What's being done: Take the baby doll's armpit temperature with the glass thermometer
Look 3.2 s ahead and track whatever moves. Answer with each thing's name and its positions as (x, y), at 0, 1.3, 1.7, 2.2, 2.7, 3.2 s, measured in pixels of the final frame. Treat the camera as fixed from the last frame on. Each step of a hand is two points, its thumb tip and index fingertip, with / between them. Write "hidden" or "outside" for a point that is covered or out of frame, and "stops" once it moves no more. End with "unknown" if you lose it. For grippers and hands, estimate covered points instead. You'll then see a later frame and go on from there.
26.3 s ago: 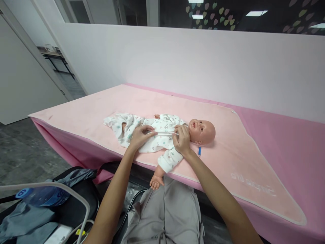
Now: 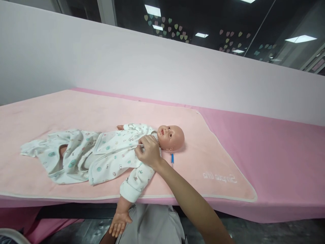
right hand: (141, 145)/(140, 147) (141, 145)/(139, 148) (142, 144)/(139, 145) (147, 153)/(143, 153) (161, 162)/(156, 157) (173, 171)/(168, 166)

